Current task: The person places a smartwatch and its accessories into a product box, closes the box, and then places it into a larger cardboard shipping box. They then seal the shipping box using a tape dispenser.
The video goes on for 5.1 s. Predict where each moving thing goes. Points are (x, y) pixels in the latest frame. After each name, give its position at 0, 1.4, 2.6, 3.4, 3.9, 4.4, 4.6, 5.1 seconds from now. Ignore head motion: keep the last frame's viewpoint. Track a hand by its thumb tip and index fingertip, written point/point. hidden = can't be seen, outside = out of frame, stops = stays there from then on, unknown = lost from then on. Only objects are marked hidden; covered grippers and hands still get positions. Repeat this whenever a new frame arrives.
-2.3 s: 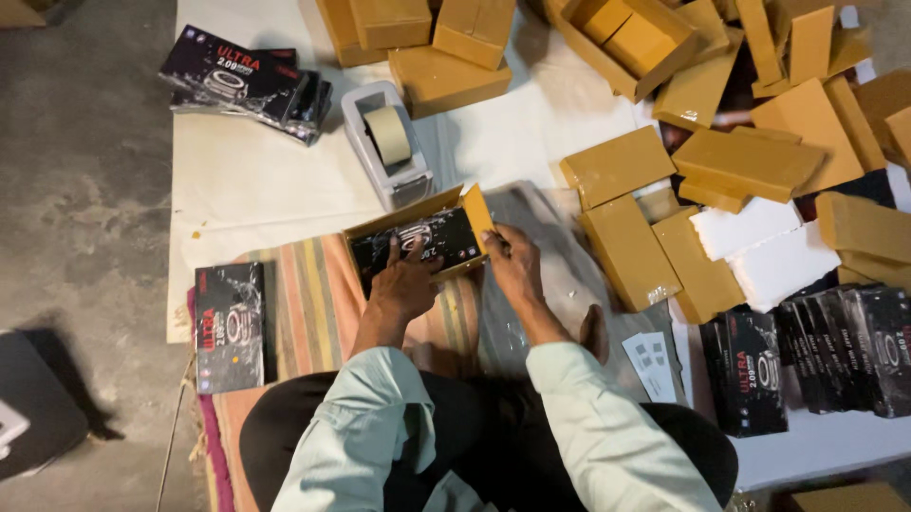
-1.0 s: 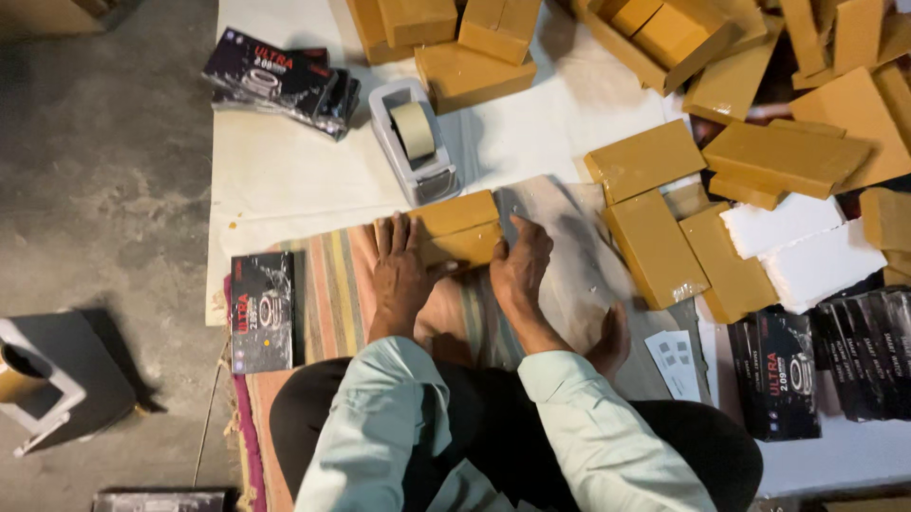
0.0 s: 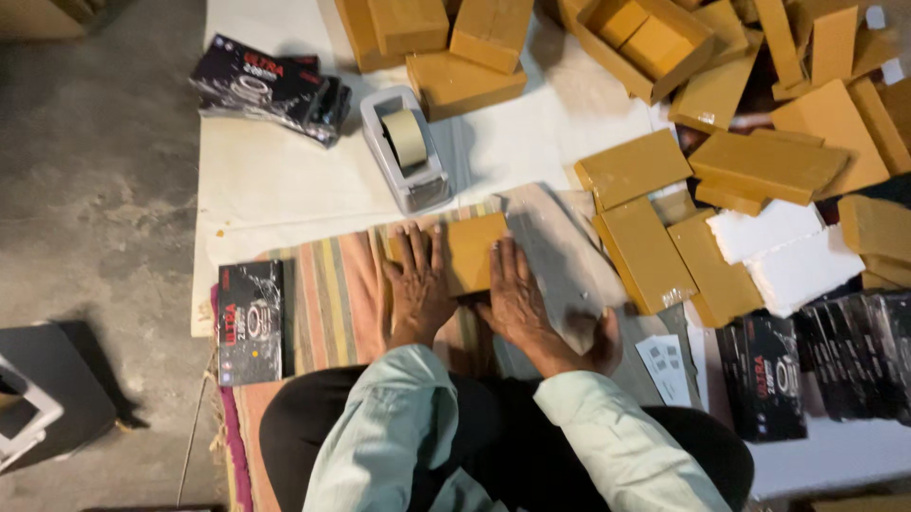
small brown cardboard shipping box: (450, 257) (442, 276) (442, 276) (442, 276) (442, 276) (442, 276) (442, 276) (446, 266)
strip of clear tape: hidden (412, 188) (422, 220) (436, 219) (441, 231) (462, 252) (467, 262) (460, 269)
left hand: (461, 301)/(432, 229) (396, 230)/(414, 213) (379, 223)/(425, 208) (427, 210)/(433, 218) (430, 224)/(440, 230) (452, 229)/(462, 231) (465, 243)/(469, 248) (454, 259)/(446, 258)
right hand: (481, 310)/(498, 251) (415, 182)/(421, 195) (429, 219)/(447, 212) (437, 225)/(440, 231) (438, 241)/(439, 243) (463, 268)/(472, 252) (469, 271)/(478, 255) (463, 281)/(480, 270)

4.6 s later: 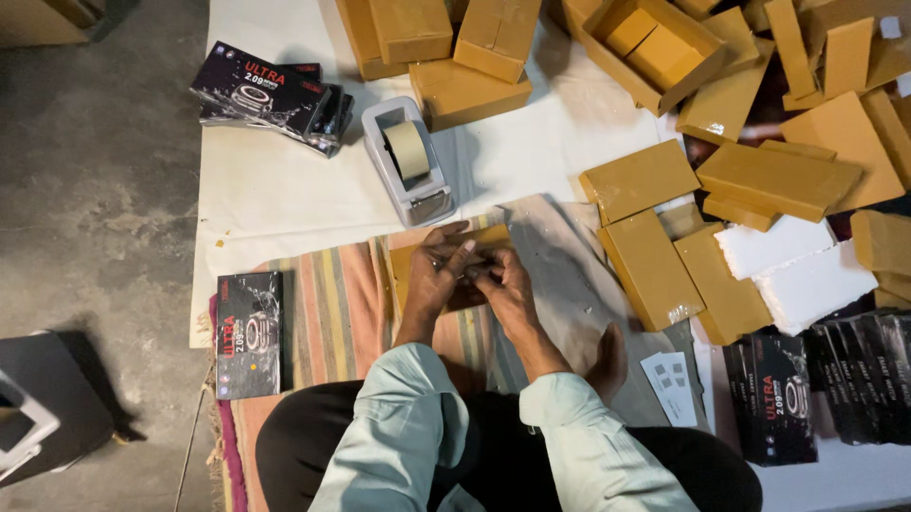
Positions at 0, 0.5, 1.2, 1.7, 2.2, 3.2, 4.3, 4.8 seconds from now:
strip of clear tape: (471, 263) (464, 270) (507, 269) (509, 261) (506, 254) (507, 256) hidden hidden
left hand: (469, 245)/(473, 250) (458, 260)/(451, 259) (508, 252)/(500, 251) (511, 250)/(508, 238) (507, 240)/(492, 217) (473, 224)/(480, 219) (465, 222)/(474, 214) (465, 224)/(474, 215)
right hand: (473, 271)/(482, 255) (467, 281)/(484, 270) (509, 276)/(528, 272) (509, 268)/(531, 265) (508, 263)/(531, 262) (506, 281)/(519, 245) (494, 276)/(517, 236) (517, 292)/(529, 260)

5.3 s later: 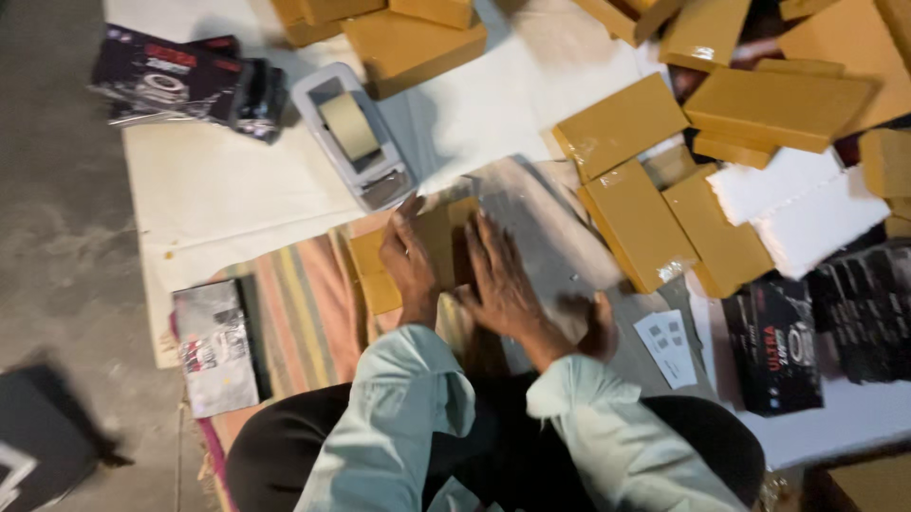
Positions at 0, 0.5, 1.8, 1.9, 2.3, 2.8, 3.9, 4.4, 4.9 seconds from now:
small brown cardboard shipping box: (416, 256) (433, 257) (420, 282) (421, 281) (415, 285) stops
strip of clear tape: hidden hidden hidden hidden hidden (377, 178) (386, 211) (404, 212) (381, 223)
left hand: (397, 215)/(413, 197) (428, 288)/(408, 269) (380, 238)/(355, 221) (389, 245)/(351, 221) (392, 240)/(361, 224) (319, 219)/(376, 199) (357, 200)/(371, 197) (387, 208)/(385, 204) (366, 240)/(360, 229)
right hand: (452, 292)/(471, 229) (465, 249)/(472, 234) (421, 231)/(416, 202) (418, 229)/(416, 203) (422, 207)/(423, 192) (370, 160)/(379, 170) (394, 218)/(415, 208) (412, 226)/(426, 206) (398, 224)/(394, 193)

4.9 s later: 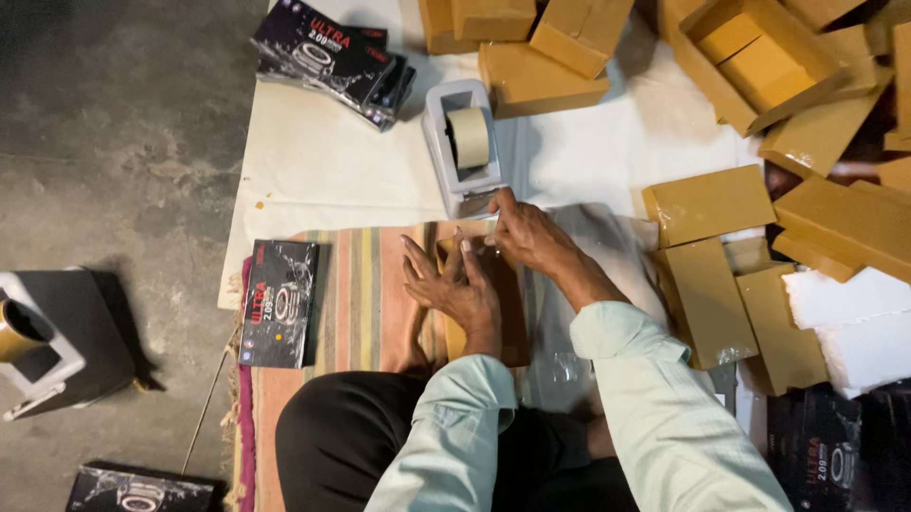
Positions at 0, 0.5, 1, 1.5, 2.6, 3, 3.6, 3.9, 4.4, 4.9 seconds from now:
strip of clear tape: (480, 230) (466, 227) (469, 247) hidden hidden hidden hidden hidden hidden hidden
strip of clear tape: hidden hidden hidden hidden hidden hidden hidden hidden (475, 180) (477, 222)
left hand: (466, 242)/(460, 231) (462, 242)/(454, 232) (454, 247)/(414, 242) (476, 254)/(459, 232) (502, 247)/(490, 251) (490, 249)/(477, 249) (474, 243)/(458, 229) (451, 224)/(464, 219) (441, 217)/(466, 203) (445, 199)/(469, 202)
right hand: (492, 236)/(498, 207) (490, 226)/(487, 200) (530, 209)/(543, 180) (492, 254)/(477, 235) (492, 330)/(528, 301) (495, 329)/(531, 296) (526, 296)/(534, 286) (516, 178)/(528, 184) (478, 158)/(490, 172) (488, 218)/(489, 215)

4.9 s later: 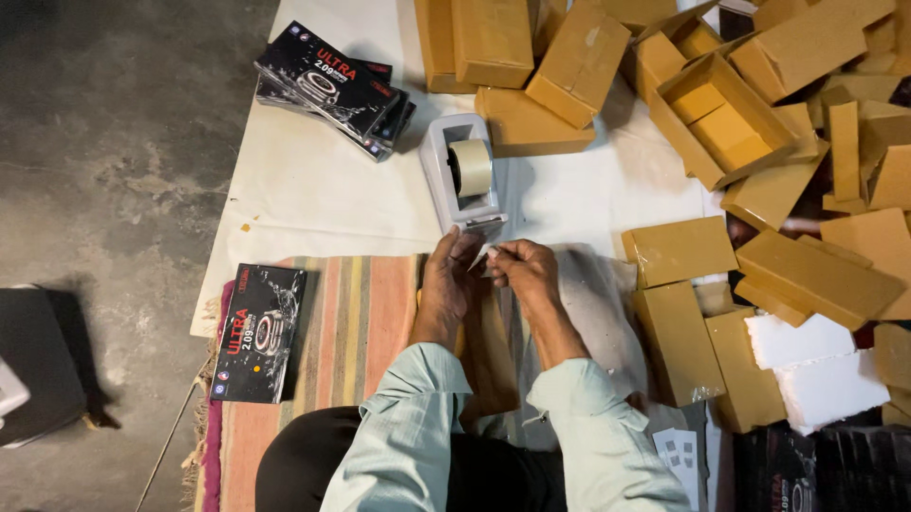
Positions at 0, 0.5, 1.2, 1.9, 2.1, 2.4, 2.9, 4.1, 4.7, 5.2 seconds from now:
small brown cardboard shipping box: (471, 347) (471, 347) (465, 341) (463, 334) (462, 335) (463, 335) (467, 334) (464, 342) (473, 323) (486, 330)
strip of clear tape: (480, 256) (487, 253) (486, 346) (479, 337) (479, 340) hidden hidden hidden hidden hidden
left hand: (451, 233)/(472, 236) (480, 246)/(469, 249) (486, 337)/(475, 326) (474, 338)/(471, 321) (471, 336)/(470, 320) (475, 335)/(450, 300) (454, 330)/(427, 296) (502, 316)/(475, 281) (473, 308)/(427, 321) (456, 304)/(442, 302)
right hand: (491, 253)/(491, 250) (490, 262)/(503, 251) (488, 348)/(488, 350) (484, 341)/(503, 338) (483, 343)/(504, 344) (477, 336)/(505, 337) (502, 383)/(532, 377) (523, 433)/(535, 419) (549, 336)/(553, 329) (463, 305)/(489, 268)

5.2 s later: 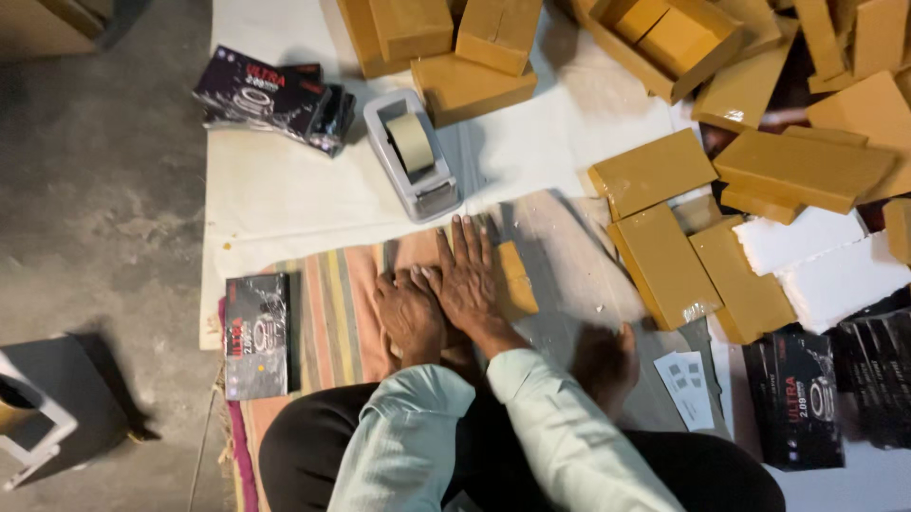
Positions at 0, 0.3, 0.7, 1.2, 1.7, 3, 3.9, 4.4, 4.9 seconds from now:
small brown cardboard shipping box: (468, 284) (452, 297) (454, 300) (459, 303) (470, 298) (476, 298) (475, 285) (482, 276) (482, 280)
left hand: (416, 262)/(405, 263) (414, 264)/(406, 268) (416, 265)/(408, 271) (433, 262)/(416, 271) (435, 262)/(418, 271) (406, 261)/(408, 264) (466, 263)/(419, 253) (449, 261)/(423, 283) (449, 263)/(423, 284)
right hand: (424, 262)/(442, 221) (458, 236)/(477, 196) (445, 258)/(455, 224) (488, 263)/(494, 243) (510, 286)/(532, 248) (443, 340)/(438, 287) (477, 271)/(516, 237) (512, 281)/(545, 262) (514, 280)/(542, 272)

